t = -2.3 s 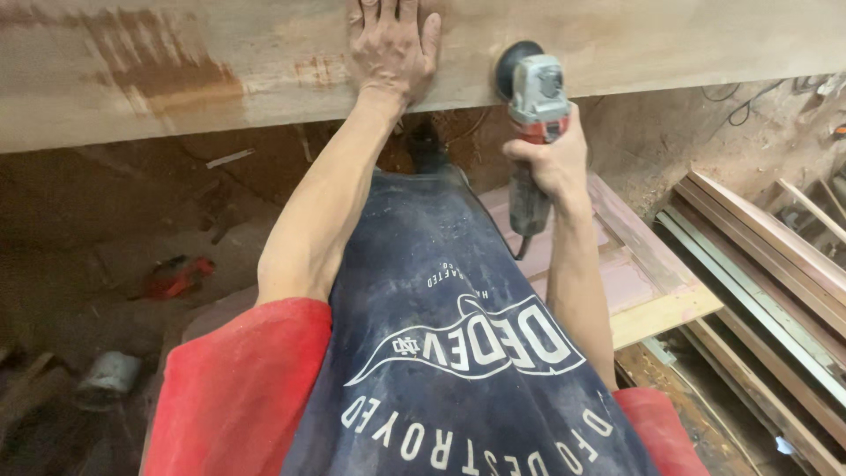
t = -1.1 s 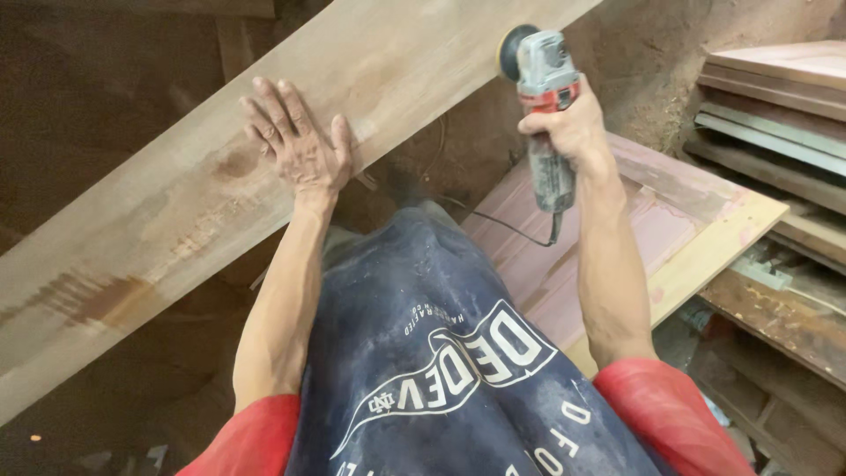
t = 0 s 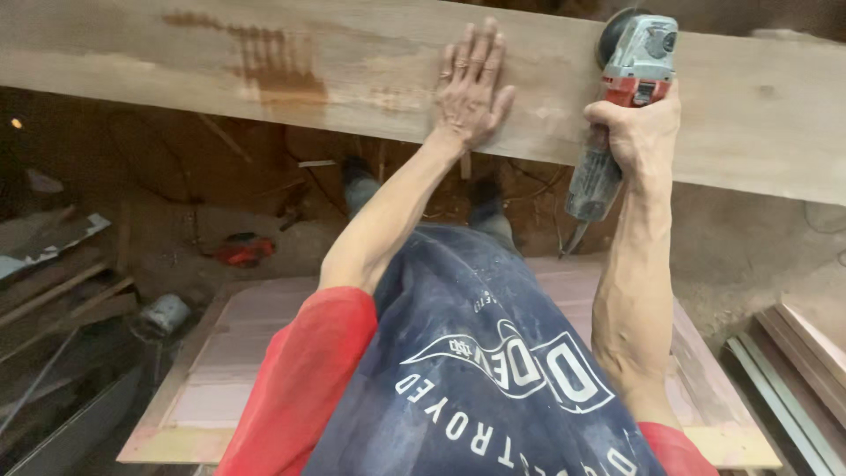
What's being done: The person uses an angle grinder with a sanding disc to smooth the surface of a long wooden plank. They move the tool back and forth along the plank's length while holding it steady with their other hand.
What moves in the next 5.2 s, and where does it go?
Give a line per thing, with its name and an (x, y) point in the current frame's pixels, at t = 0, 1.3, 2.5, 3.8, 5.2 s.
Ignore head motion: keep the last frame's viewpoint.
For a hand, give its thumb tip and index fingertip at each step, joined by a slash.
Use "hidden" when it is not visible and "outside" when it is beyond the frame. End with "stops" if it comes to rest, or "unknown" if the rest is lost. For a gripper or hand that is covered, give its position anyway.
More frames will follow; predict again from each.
grey and red angle grinder: (625, 106) (591, 150) (687, 183) (689, 214) (580, 164)
left hand: (506, 87)/(491, 33) (464, 60)/(434, 6) (490, 74)/(486, 21) (489, 90)/(486, 30) (496, 82)/(493, 35)
right hand: (592, 106)/(628, 78) (562, 155)/(609, 128) (649, 184)/(691, 160) (665, 204)/(704, 195) (560, 179)/(600, 143)

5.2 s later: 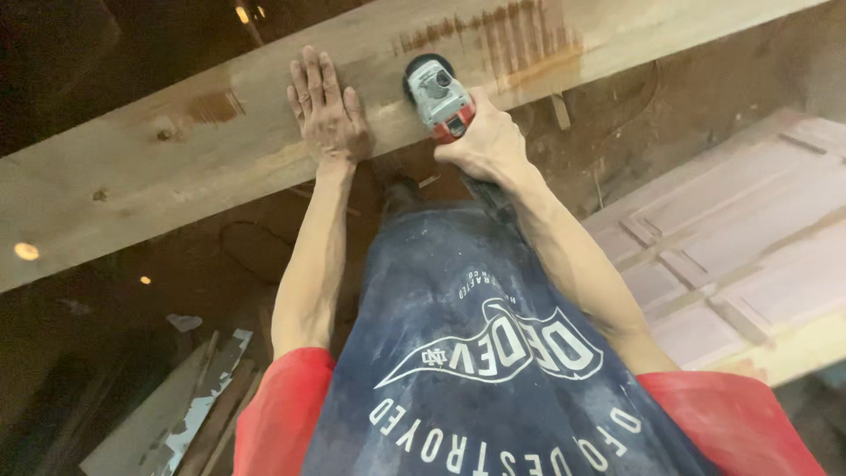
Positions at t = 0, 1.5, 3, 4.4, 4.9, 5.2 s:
grey and red angle grinder: (456, 130) (423, 115) (523, 76) (553, 141) (584, 106) (636, 95)
left hand: (351, 93)/(322, 55) (361, 92)/(307, 64) (371, 89)/(364, 86) (434, 22)/(416, 40) (424, 56)/(396, 37) (425, 58)/(401, 48)
right hand: (442, 153)/(467, 101) (421, 135)/(446, 83) (498, 100)/(513, 41) (525, 152)/(564, 113) (559, 111)/(600, 70) (609, 95)/(637, 68)

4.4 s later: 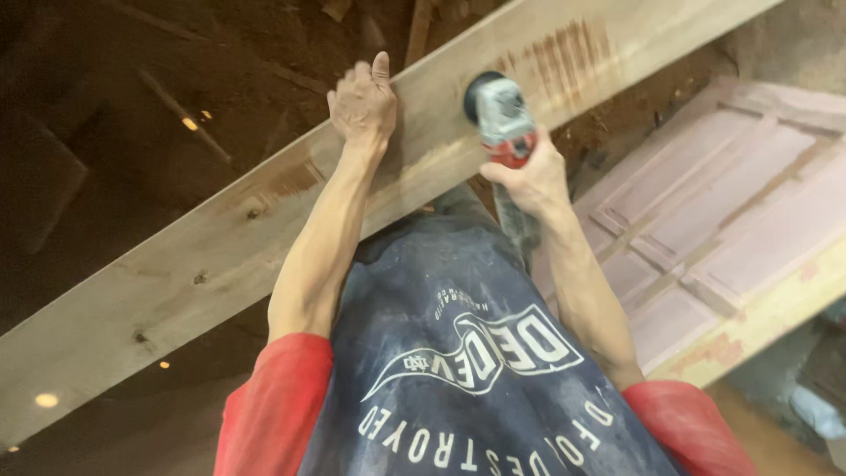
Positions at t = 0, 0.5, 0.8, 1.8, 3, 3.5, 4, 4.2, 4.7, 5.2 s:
grey and red angle grinder: (510, 153) (535, 116) (582, 99) (483, 97) (526, 123) (553, 137) (609, 120) (603, 131) (567, 151) (470, 143)
left hand: (382, 62)/(371, 79) (378, 94)/(350, 80) (380, 95)/(357, 89) (383, 94)/(353, 70) (365, 88)/(350, 80) (360, 94)/(348, 88) (361, 95)/(346, 89) (361, 97)/(341, 85) (366, 110)/(327, 85) (320, 131)/(284, 106)
right hand: (485, 167)/(516, 126) (511, 124)/(544, 80) (556, 103)/(578, 74) (460, 116)/(478, 71) (505, 141)/(529, 93) (540, 148)/(568, 103) (575, 134)/(601, 97) (580, 137)/(603, 104) (541, 167)/(561, 126) (461, 164)/(450, 129)

